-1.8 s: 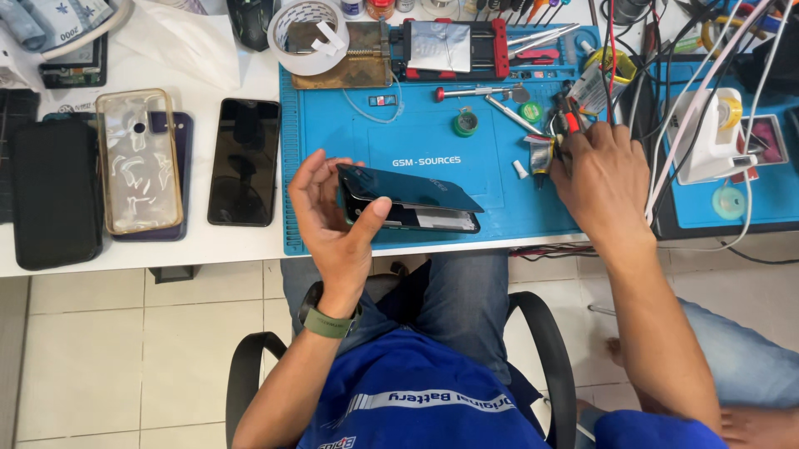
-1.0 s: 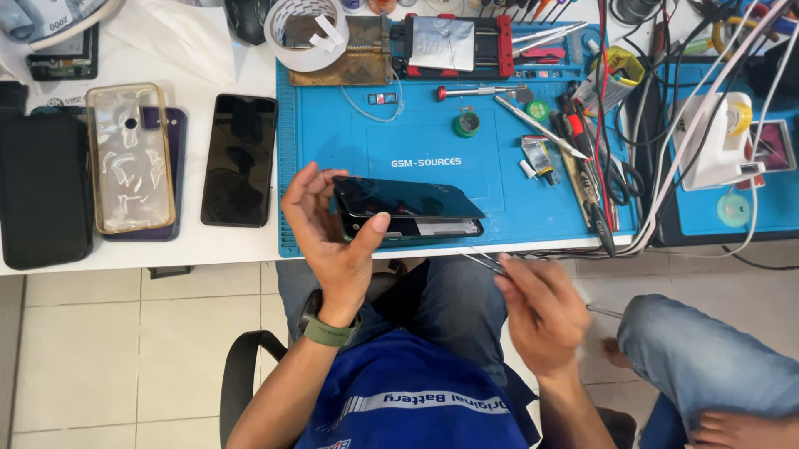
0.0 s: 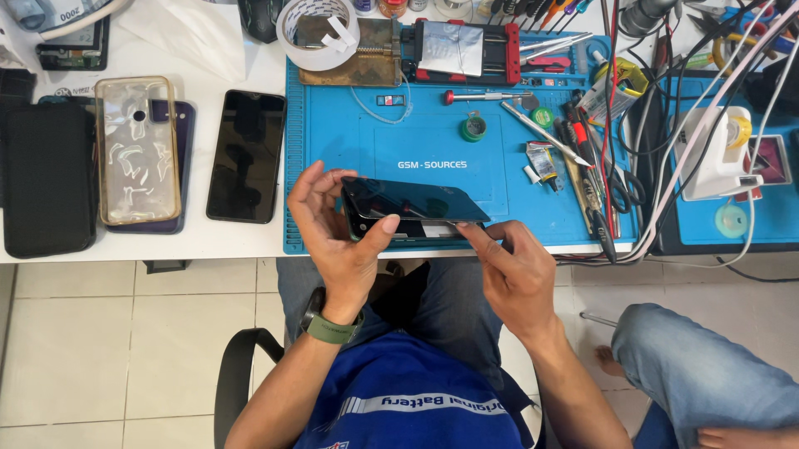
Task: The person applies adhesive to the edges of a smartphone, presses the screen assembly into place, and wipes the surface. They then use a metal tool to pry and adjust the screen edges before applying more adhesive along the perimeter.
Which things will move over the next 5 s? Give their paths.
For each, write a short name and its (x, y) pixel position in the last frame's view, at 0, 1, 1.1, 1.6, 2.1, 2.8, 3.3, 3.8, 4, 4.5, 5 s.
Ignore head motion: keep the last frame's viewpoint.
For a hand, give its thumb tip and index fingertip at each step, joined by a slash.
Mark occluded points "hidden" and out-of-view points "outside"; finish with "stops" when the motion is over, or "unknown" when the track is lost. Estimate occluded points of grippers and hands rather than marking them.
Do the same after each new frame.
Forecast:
black curved-tip tweezers: (489, 237) (491, 242) (489, 241) (487, 239) (490, 238) (479, 238) (450, 266) (469, 262) (459, 260) (565, 197) (534, 216)
right hand: (484, 243)/(462, 234) (492, 240)/(459, 234) (491, 242)/(461, 235) (490, 242)/(460, 234) (487, 244)/(466, 234) (468, 248)/(471, 251) (455, 275)/(461, 286) (463, 259)/(476, 251) (451, 249)/(463, 246) (569, 198)/(571, 189) (440, 273)/(450, 274)

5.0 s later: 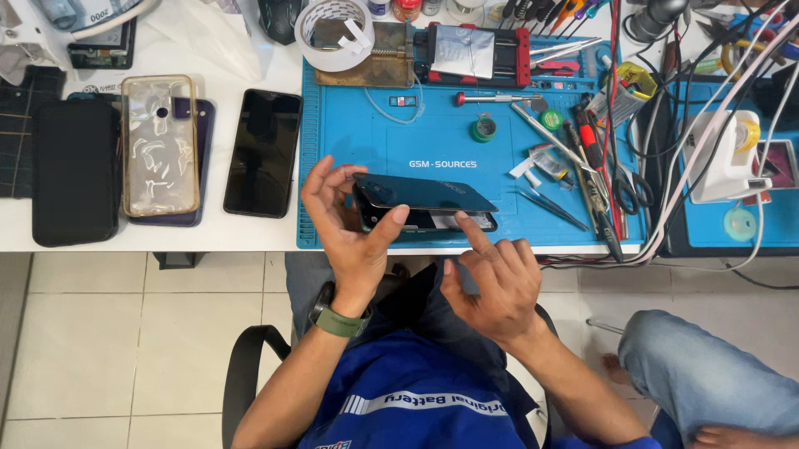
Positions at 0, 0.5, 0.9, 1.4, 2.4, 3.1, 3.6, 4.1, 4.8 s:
green-framed smartphone with loose black screen: (423, 205) (422, 203) (427, 208) (432, 209) (426, 253) (461, 279) (455, 277) (465, 276) (466, 282)
left hand: (407, 214)/(324, 166) (408, 214)/(325, 165) (417, 231)/(327, 168) (433, 243)/(336, 161) (360, 250)/(478, 207) (412, 247)/(474, 257) (403, 243)/(510, 249) (425, 259)/(477, 258) (424, 280)/(502, 233)
right hand: (450, 265)/(459, 267) (446, 246)/(463, 250) (458, 263)/(458, 174) (458, 265)/(443, 173) (405, 319)/(482, 280) (518, 248)/(563, 203) (533, 239)/(547, 201) (509, 254)/(512, 234) (515, 276)/(521, 252)

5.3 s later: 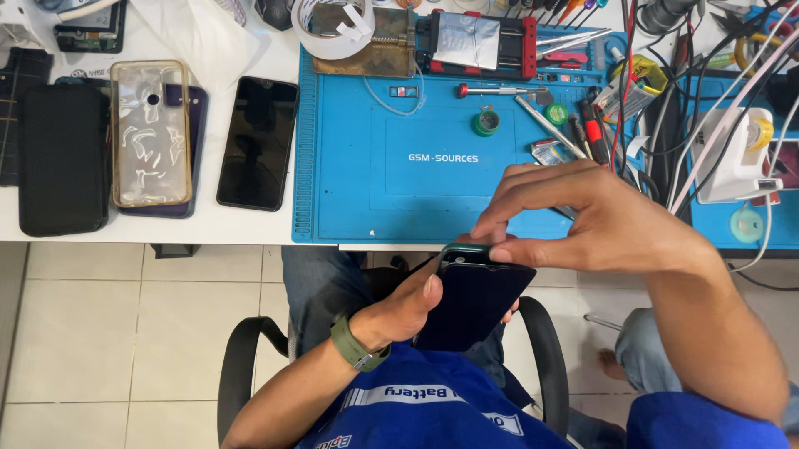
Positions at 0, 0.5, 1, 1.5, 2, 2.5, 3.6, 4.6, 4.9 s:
green-framed smartphone with loose black screen: (472, 297) (475, 299) (471, 297) (458, 294) (403, 309) (411, 281) (464, 216) (479, 207) (480, 207)
left hand: (436, 288)/(497, 260) (435, 282)/(493, 262) (431, 283)/(491, 270) (419, 258)/(512, 276) (426, 228)/(450, 224) (389, 189)/(459, 231) (445, 272)/(439, 141) (432, 160)/(450, 112) (413, 210)/(452, 122)
right hand: (494, 263)/(475, 244) (479, 250)/(460, 236) (502, 259)/(472, 245) (577, 180)/(565, 168) (462, 308)/(427, 302) (468, 308)/(452, 276) (471, 296)/(523, 223) (495, 258)/(543, 210) (493, 259)/(544, 208)

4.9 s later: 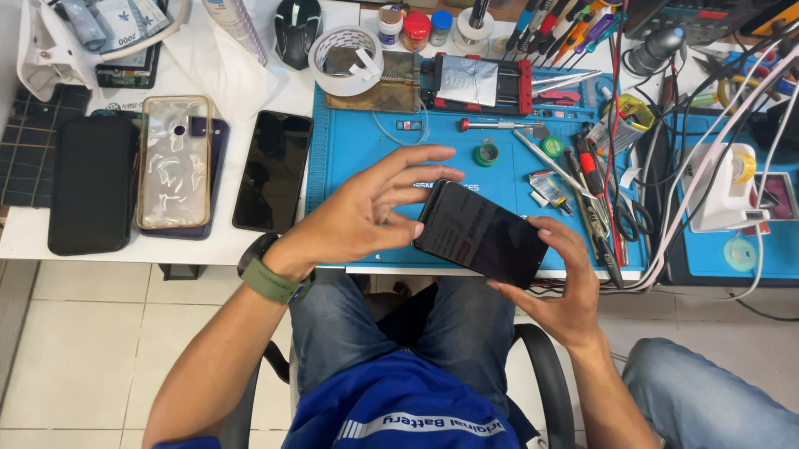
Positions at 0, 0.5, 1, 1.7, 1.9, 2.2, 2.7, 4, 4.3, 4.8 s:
green-framed smartphone with loose black screen: (481, 234) (484, 226) (481, 234) (476, 236) (471, 243) (468, 240) (475, 241) (500, 307) (517, 349) (532, 371)
left hand: (418, 237)/(454, 157) (428, 253)/(452, 156) (427, 263)/(450, 163) (423, 230)/(440, 159) (429, 202)/(439, 153) (438, 184)/(442, 155) (446, 281)/(442, 169) (452, 298)/(415, 226) (462, 343)/(417, 257) (480, 389)/(433, 288)
right hand: (494, 285)/(542, 236) (500, 285)/(553, 234) (495, 292)/(547, 242) (481, 299)/(536, 252) (482, 300)/(533, 258) (482, 288)/(526, 251) (483, 309)/(536, 259) (564, 375)/(572, 284) (588, 424)/(593, 310) (661, 430)/(614, 339)

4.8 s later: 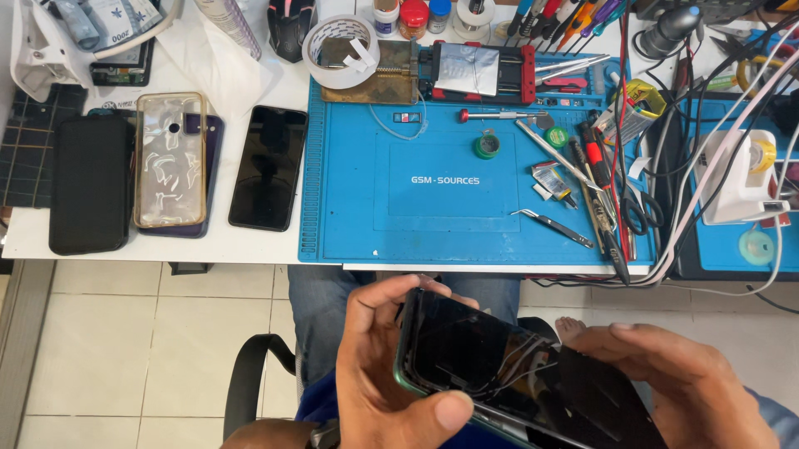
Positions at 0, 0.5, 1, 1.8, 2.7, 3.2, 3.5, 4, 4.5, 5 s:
green-framed smartphone with loose black screen: (524, 377) (513, 324) (486, 289) (484, 299) (483, 238) (482, 235) (485, 228) (484, 231) (468, 235) (466, 236)
left hand: (461, 401)/(420, 289) (449, 324)/(411, 241) (462, 356)/(412, 228) (480, 378)/(450, 254) (427, 213)/(434, 169) (427, 198)/(427, 152) (416, 232)/(420, 149) (402, 263)/(409, 148) (423, 291)/(432, 179) (422, 296)/(434, 181)
right hand: (661, 439)/(615, 341) (586, 394)/(597, 279) (534, 369)/(559, 251) (506, 340)/(522, 266) (493, 273)/(507, 240) (495, 270)/(508, 237) (493, 266)/(512, 229) (491, 271)/(510, 235) (474, 291)/(486, 245) (472, 291)/(480, 249)

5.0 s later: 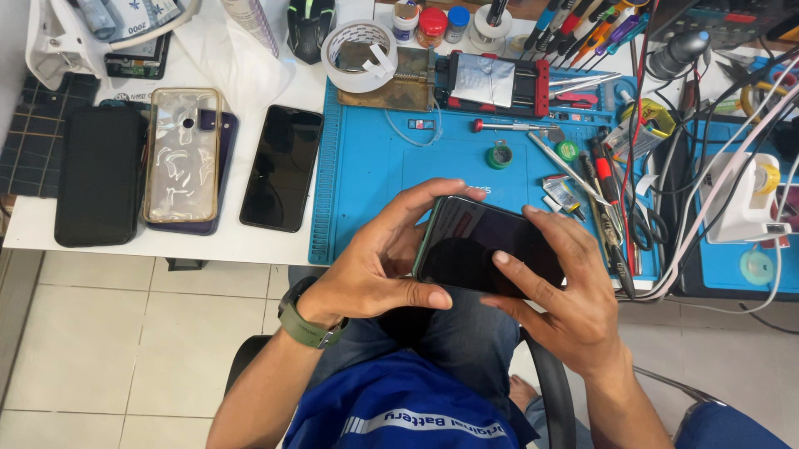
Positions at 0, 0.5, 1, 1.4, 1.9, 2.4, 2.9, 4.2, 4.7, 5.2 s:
green-framed smartphone with loose black screen: (489, 248) (485, 240) (471, 226) (474, 227) (472, 230) (453, 233) (455, 235) (429, 207) (457, 244) (451, 237)
left hand: (448, 307)/(462, 192) (450, 291)/(456, 185) (445, 211)/(445, 172) (444, 211)/(446, 174) (432, 214)/(436, 177) (402, 215)/(398, 180) (401, 220)/(395, 184) (431, 212)/(449, 204) (449, 236)/(465, 255) (443, 232)/(444, 263)
right hand: (488, 302)/(501, 261) (484, 287)/(494, 253) (467, 265)/(475, 236) (469, 266)/(477, 238) (461, 269)/(466, 243) (543, 248)/(550, 215) (538, 234)/(546, 215) (438, 256)/(465, 203) (466, 230)/(505, 169) (480, 199)/(497, 172)

